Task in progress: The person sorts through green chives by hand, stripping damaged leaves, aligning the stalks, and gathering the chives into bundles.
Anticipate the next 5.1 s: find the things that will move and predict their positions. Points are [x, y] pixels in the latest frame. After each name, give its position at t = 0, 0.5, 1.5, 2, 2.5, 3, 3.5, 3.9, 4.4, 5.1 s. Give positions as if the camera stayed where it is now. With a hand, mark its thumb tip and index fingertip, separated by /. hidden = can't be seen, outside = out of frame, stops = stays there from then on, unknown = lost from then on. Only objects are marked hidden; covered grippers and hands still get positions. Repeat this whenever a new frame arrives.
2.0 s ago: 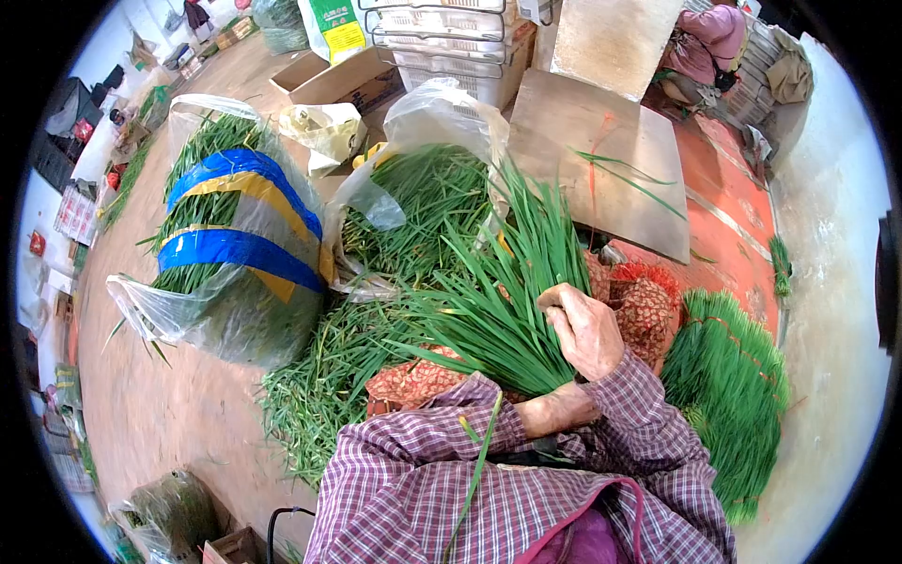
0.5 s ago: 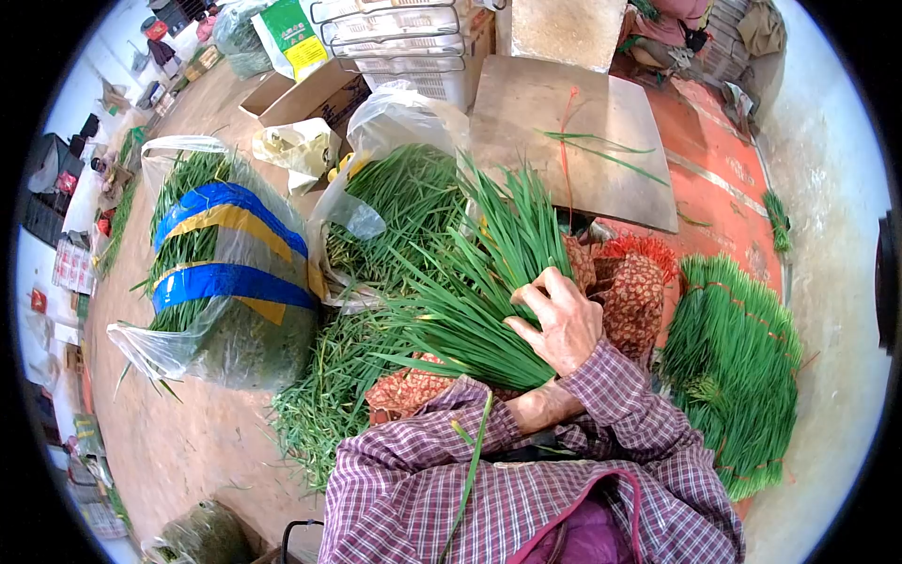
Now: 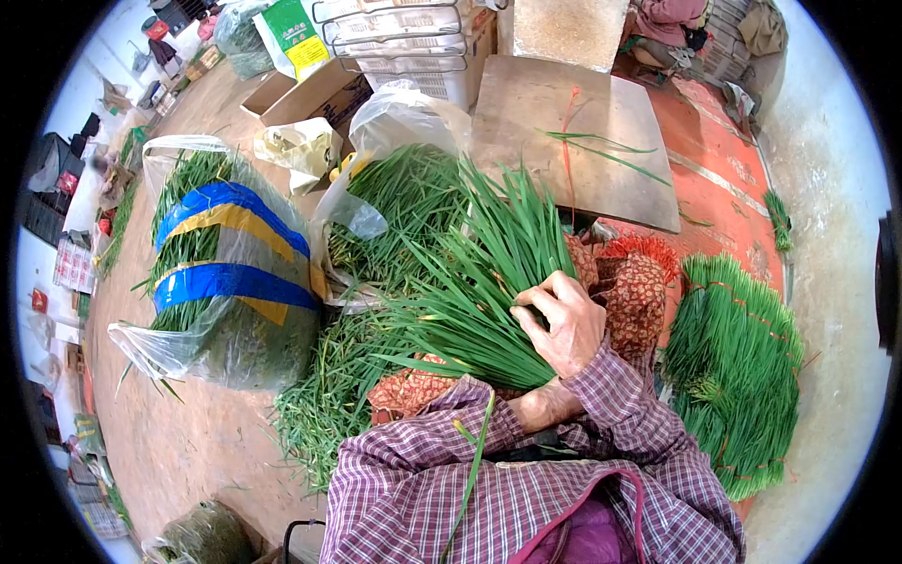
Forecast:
bunch of green chives: hidden [499, 296] [498, 295] [505, 298] [502, 297] [375, 242] [399, 228] [427, 215] [435, 214] [446, 215]
right hand: [522, 312]/[527, 306] [534, 315]/[524, 314] [539, 304]/[542, 285] [563, 284]/[562, 278] [577, 292]/[565, 292] [535, 378]/[525, 351] [533, 352]/[531, 337] [539, 321]/[538, 304] [485, 294]/[484, 262] [453, 272]/[458, 249]

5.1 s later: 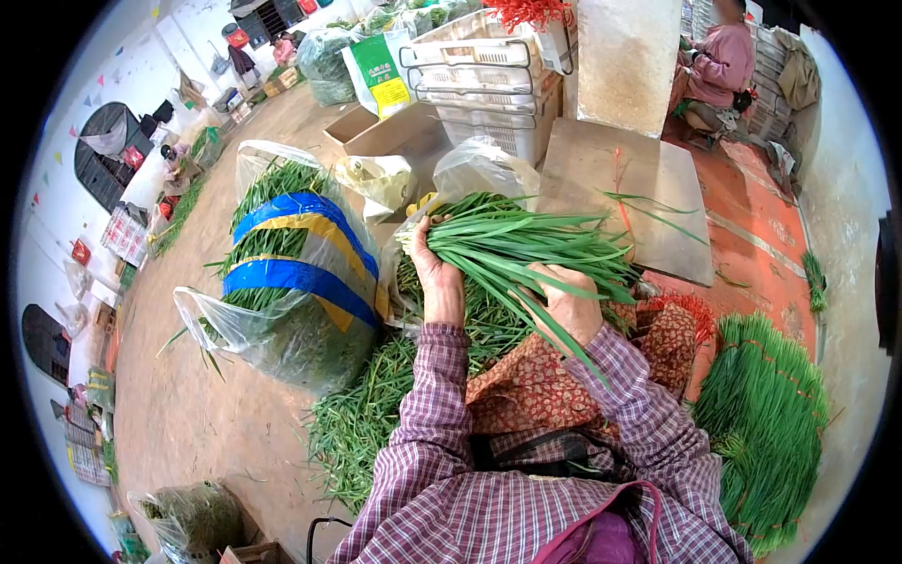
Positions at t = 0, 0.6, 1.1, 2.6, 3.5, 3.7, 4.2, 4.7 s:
bunch of green chives: [514, 251] [504, 251] [485, 248] [482, 261] [475, 266] [480, 267] [483, 263] [475, 258]
left hand: [423, 218]/[428, 217] [397, 218]/[407, 221] [370, 225]/[386, 225] [364, 223]/[368, 220] [363, 226]/[367, 224] [364, 226]/[367, 223] [370, 223]/[370, 216] [373, 216]/[372, 204]
right hand: [520, 290]/[526, 273] [509, 332]/[523, 328] [609, 308]/[609, 303] [572, 286]/[581, 292] [606, 267]/[609, 263] [571, 302]/[580, 310] [572, 308]/[588, 305] [498, 281]/[530, 280]

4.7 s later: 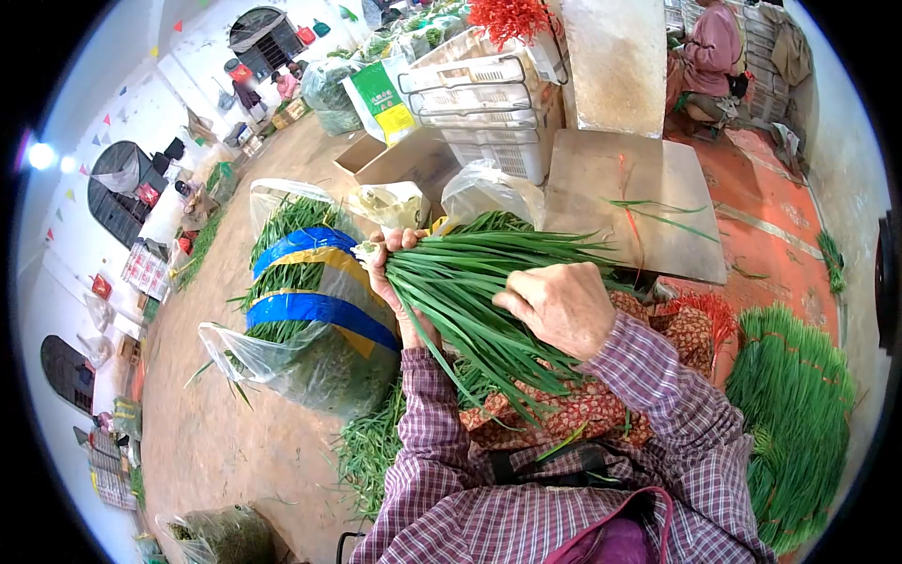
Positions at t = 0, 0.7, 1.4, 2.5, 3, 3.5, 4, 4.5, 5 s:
bunch of green chives: [479, 285] [486, 253] [445, 278] [593, 319] [684, 163] [638, 199] [630, 219] stops
clear plastic bag of chives: [489, 202] [489, 202] [489, 202] [489, 202] [489, 202] [489, 202] [489, 202] [470, 184] [492, 190]
left hand: [380, 251]/[377, 240] [404, 270]/[414, 263] [381, 243]/[379, 233] [672, 370]/[677, 335] [626, 163]/[585, 107] [520, 310]/[524, 308] [493, 266]/[494, 265] [495, 227]/[479, 218] [504, 235]/[483, 210]
right hand: [500, 306]/[531, 303] [479, 367]/[461, 317] [647, 323]/[644, 284] [530, 336]/[536, 285] [677, 173]/[682, 121] [641, 226]/[634, 179] [498, 247]/[509, 241] [500, 108]/[507, 100] [485, 106]/[491, 89]

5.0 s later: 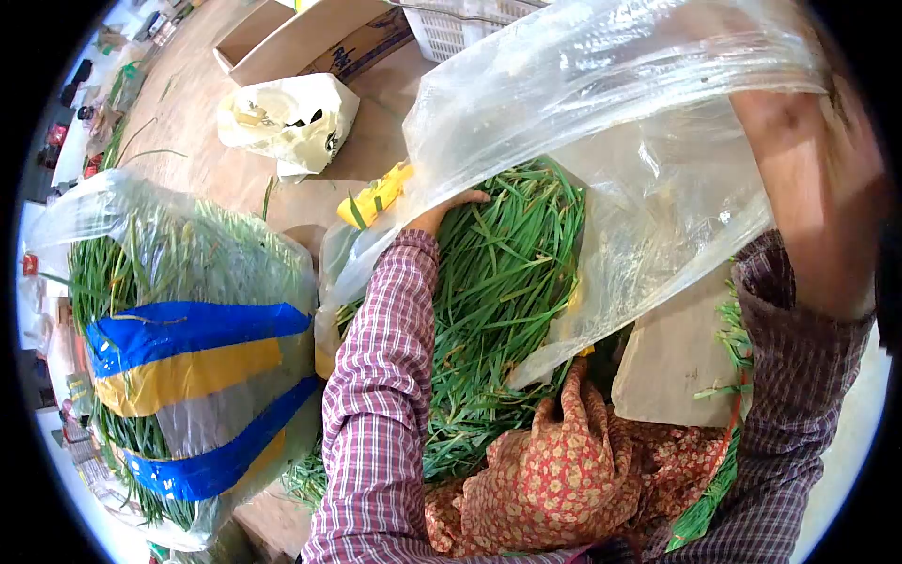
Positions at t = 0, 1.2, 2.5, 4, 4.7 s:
bunch of green chives: hidden [510, 251] [458, 319] [434, 354] [424, 399]
clear plastic bag of chives: [528, 204] [574, 177] [543, 335] [481, 308] [481, 308]
left hand: [489, 201]/[453, 142] [486, 208]/[477, 160] [444, 338]/[427, 298] [465, 422]/[482, 401] [451, 410]/[460, 400]

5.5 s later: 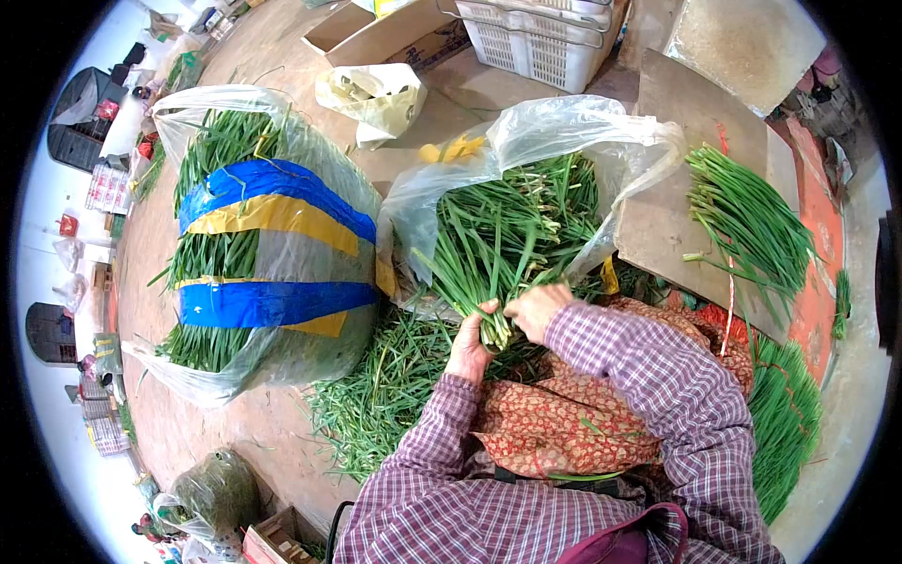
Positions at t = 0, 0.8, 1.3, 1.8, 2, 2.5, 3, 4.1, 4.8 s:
bunch of green chives: [479, 275] [472, 280] [448, 302] [392, 348] [382, 349] [539, 379] [614, 332] [667, 384] [511, 474]
left hand: [490, 304]/[492, 301] [483, 308]/[494, 303] [454, 339]/[470, 338] [410, 485]/[438, 463] [416, 493]/[432, 473] [529, 517]/[532, 477] [525, 472]/[528, 422] [512, 488]/[472, 397] [469, 449]/[522, 399]
right hand: [523, 324]/[520, 319] [503, 304]/[512, 278] [544, 262]/[546, 250] [538, 279]/[552, 238] [544, 288]/[541, 253] [664, 321]/[586, 294] [678, 276]/[614, 230] [751, 287]/[711, 283] [480, 556]/[483, 554]

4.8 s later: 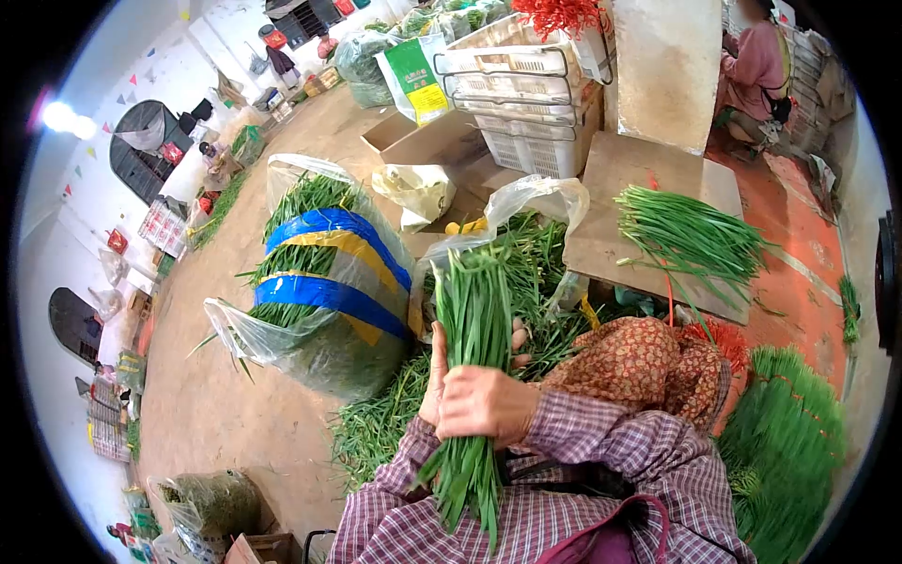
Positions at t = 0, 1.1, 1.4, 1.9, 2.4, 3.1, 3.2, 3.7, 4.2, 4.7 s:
bunch of green chives: [472, 360] [472, 318] [468, 323] [473, 322] [468, 320] [426, 320] [433, 319] [447, 315] [458, 297] [471, 289]
left hand: [448, 345]/[485, 324] [486, 376]/[485, 341] [474, 383]/[475, 353] [486, 375]/[484, 350] [478, 380]/[476, 340] [435, 380]/[435, 339] [440, 382]/[439, 337] [460, 374]/[457, 336] [473, 358]/[465, 323] [460, 345]/[450, 305]
right hand: [446, 435]/[448, 428] [508, 295]/[522, 257] [558, 232]/[557, 223] [509, 281]/[521, 270] [541, 267]/[555, 266] [625, 228]/[633, 223] [553, 268]/[571, 254] [563, 250]/[567, 244] [525, 270]/[536, 267] [488, 309]/[495, 294]

